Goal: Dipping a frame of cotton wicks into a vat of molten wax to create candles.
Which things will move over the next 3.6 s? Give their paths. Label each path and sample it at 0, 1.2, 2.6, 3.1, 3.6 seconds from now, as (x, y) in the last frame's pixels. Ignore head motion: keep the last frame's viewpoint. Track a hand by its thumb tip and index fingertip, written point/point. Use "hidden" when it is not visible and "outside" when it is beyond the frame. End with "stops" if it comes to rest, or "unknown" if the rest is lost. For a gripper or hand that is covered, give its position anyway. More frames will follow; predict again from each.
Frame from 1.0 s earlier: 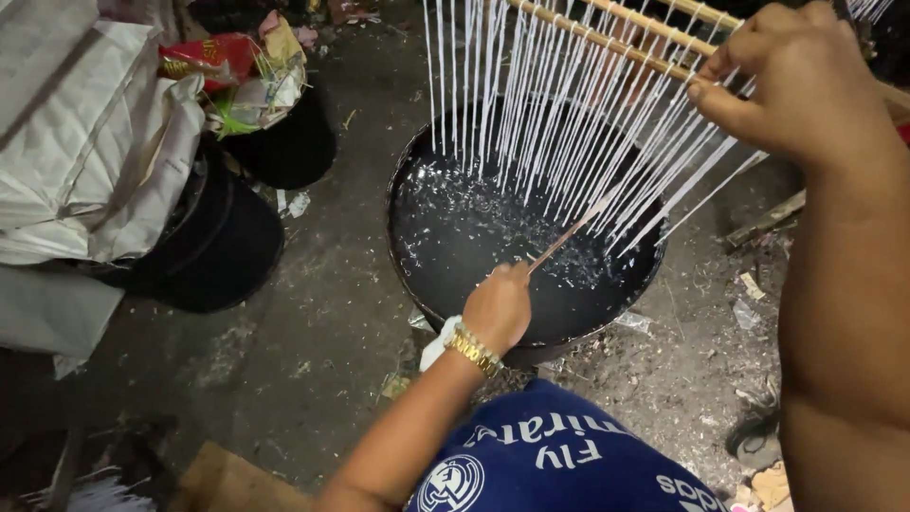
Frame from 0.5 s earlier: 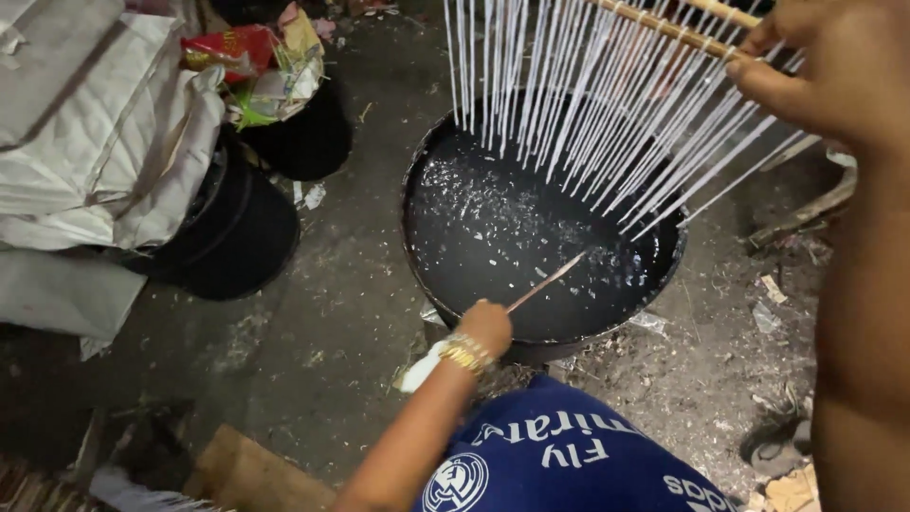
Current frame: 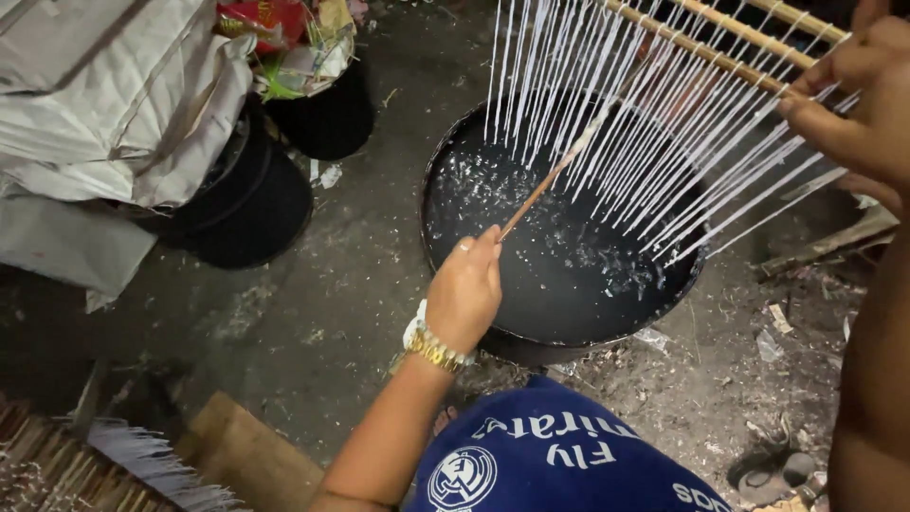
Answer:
wax-tipped wooden stick: (557, 169) (665, 225) (505, 167) (495, 253) (520, 171)
left hand: (494, 252)/(495, 227) (572, 290)/(577, 264) (453, 250)/(456, 225) (459, 300)/(458, 301) (464, 250)/(464, 232)
right hand: (785, 101)/(805, 86) (805, 107)/(828, 95) unknown

